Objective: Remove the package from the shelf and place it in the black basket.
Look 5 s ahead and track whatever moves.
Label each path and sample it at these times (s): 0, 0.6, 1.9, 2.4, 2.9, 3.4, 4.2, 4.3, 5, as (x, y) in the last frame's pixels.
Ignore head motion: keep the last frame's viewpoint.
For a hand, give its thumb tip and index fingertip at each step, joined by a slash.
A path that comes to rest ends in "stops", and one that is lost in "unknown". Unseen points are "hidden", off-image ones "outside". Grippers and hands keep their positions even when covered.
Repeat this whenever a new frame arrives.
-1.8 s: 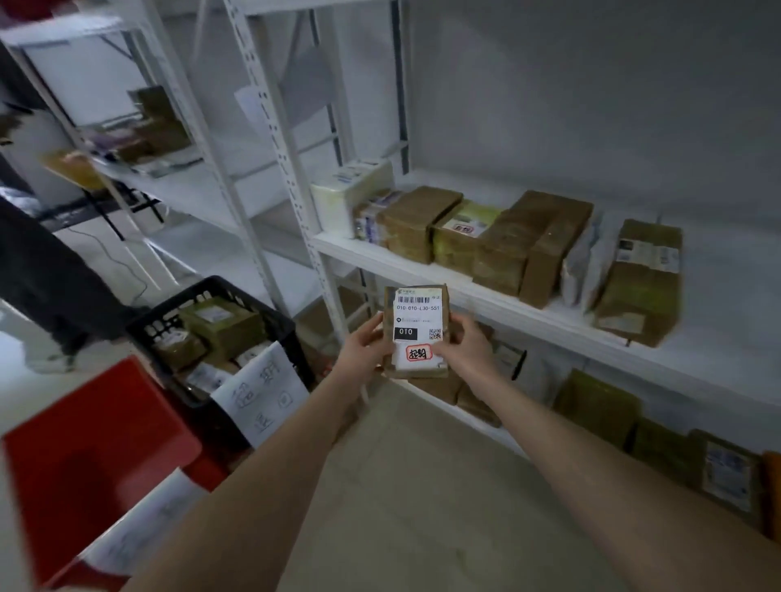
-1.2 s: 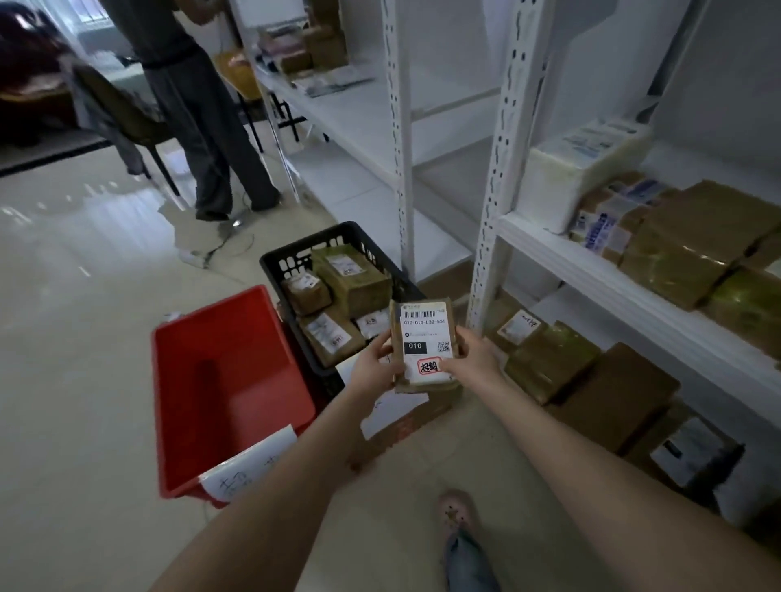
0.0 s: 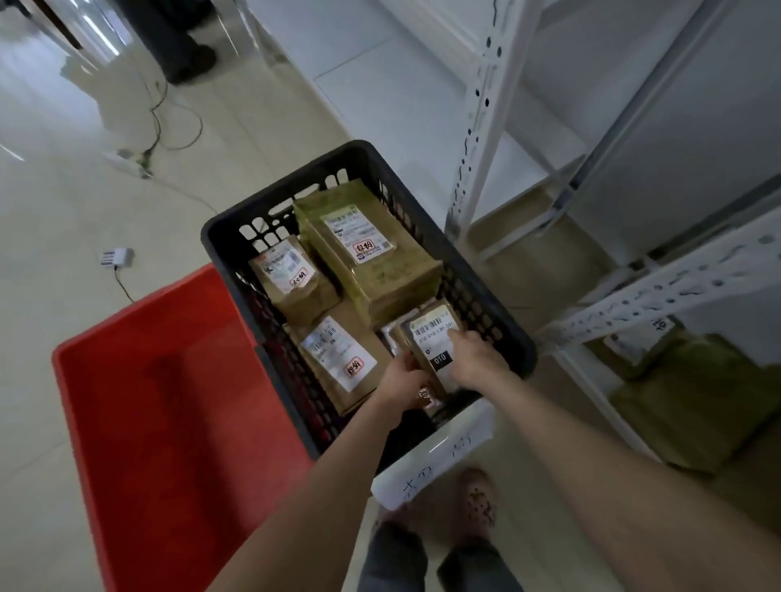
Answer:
small brown box with white label: (437, 345) (449, 367) hidden hidden hidden hidden hidden hidden hidden
left hand: (429, 384)/(434, 359) (433, 355)/(441, 292) unknown
right hand: (449, 366)/(450, 332) (485, 367)/(504, 312) unknown

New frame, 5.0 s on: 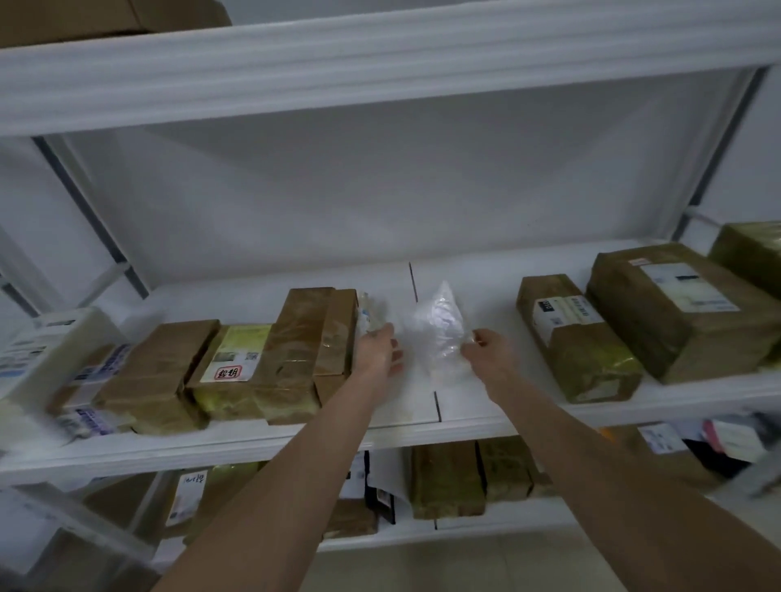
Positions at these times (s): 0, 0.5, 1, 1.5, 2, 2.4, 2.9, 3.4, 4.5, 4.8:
white mailer marked 7009: (438, 327) (486, 329) (492, 322) (512, 346) (519, 344) stops
white mailer with blue-marked label: (365, 317) (365, 317) (365, 317) (365, 317) (365, 317) (381, 342) (422, 307) (460, 309) (470, 347) (465, 372)
left hand: (389, 326)/(395, 335) (452, 332)/(444, 323) (461, 338)/(452, 336) (489, 368)/(475, 351) (382, 312)/(380, 291) (345, 335)/(343, 320) (389, 294)/(385, 296) (423, 327)/(411, 307) (408, 344)/(404, 316) (326, 340)/(312, 319)
right hand: (466, 351)/(461, 350) (536, 325)/(536, 305) (509, 353)/(525, 311) (515, 386)/(500, 357) (399, 351)/(405, 322) (366, 348)/(375, 346) (457, 333)/(454, 322) (503, 320)/(520, 312) (450, 367)/(451, 329) (355, 358)/(366, 334)

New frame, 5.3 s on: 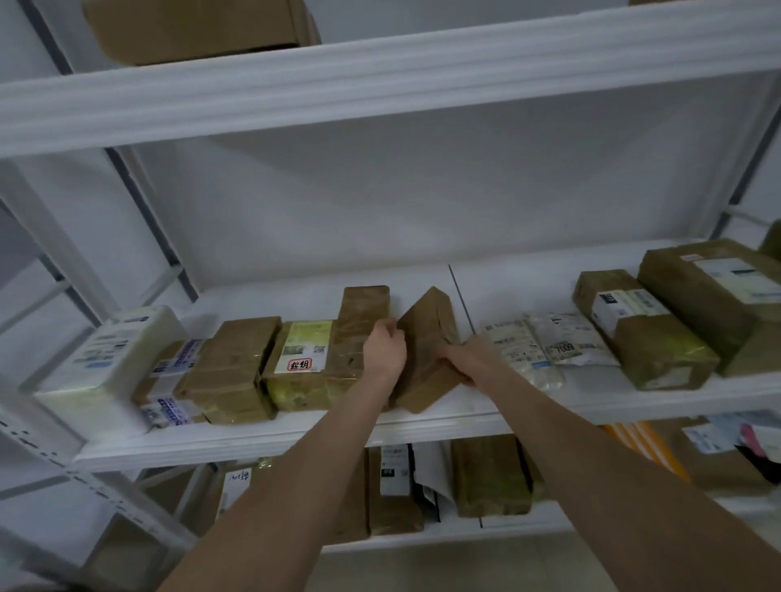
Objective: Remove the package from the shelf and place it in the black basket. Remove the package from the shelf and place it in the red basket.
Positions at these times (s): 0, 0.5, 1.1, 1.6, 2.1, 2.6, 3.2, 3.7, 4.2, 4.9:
flat brown cardboard box: (426, 349) (473, 299) (550, 344) (544, 331) (480, 359) (235, 530) outside outside outside outside
left hand: (395, 330)/(393, 321) (446, 315)/(422, 293) (483, 338)/(498, 302) (483, 342)/(465, 328) (442, 404)/(415, 359) (223, 561)/(211, 533) outside outside outside outside
right hand: (428, 349)/(445, 358) (511, 353)/(510, 321) (579, 333)/(565, 351) (565, 365)/(562, 344) (501, 398)/(499, 343) (294, 531)/(288, 455) outside outside outside outside

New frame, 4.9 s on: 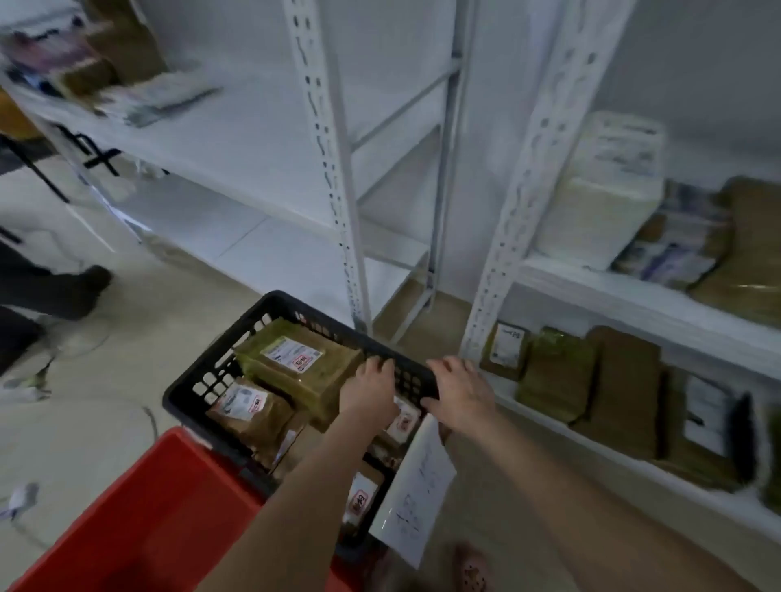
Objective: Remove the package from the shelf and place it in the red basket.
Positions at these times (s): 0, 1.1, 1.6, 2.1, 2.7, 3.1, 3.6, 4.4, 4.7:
left hand: (394, 405)/(388, 356) outside outside outside outside outside outside outside outside
right hand: (418, 395)/(427, 356) outside outside outside outside outside outside outside outside

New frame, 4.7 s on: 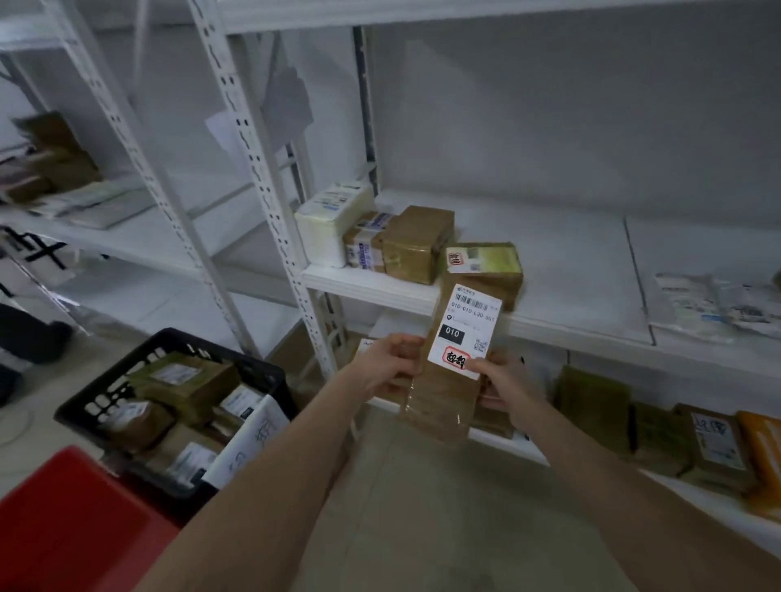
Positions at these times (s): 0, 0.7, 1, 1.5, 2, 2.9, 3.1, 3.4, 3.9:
long brown box with white label: (454, 359) (471, 330) (406, 359) (166, 453) (55, 531) (94, 530) stops
left hand: (419, 374)/(424, 346) (448, 343)/(447, 311) (391, 376)/(375, 351) (144, 477)/(126, 463) (39, 564)/(33, 542) (114, 564)/(76, 558) (101, 575)/(73, 557) (62, 570)/(49, 528) (146, 442)/(147, 391)
right hand: (461, 364)/(474, 358) (483, 329)/(496, 319) (414, 360)/(424, 339) (172, 455)/(182, 425) (62, 532)/(64, 518) (113, 541)/(97, 533) (110, 541)/(94, 533) (96, 539)/(74, 510) (177, 434)/(176, 392)

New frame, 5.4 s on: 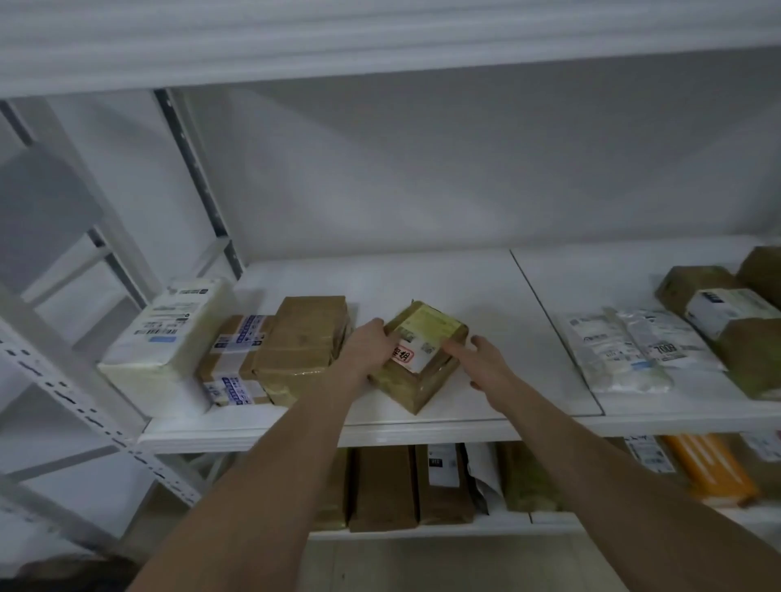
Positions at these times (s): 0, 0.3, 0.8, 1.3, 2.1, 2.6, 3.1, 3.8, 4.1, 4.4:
small box with yellow label: (419, 355) (434, 360) (464, 375) (443, 451) outside outside outside outside outside outside
left hand: (396, 328)/(384, 328) (406, 345)/(404, 360) (429, 381)/(417, 376) (399, 458)/(383, 438) outside outside outside outside outside outside
right hand: (440, 338)/(471, 337) (447, 352)/(463, 358) (471, 389)/(472, 372) (447, 443)/(444, 426) outside outside outside outside outside outside

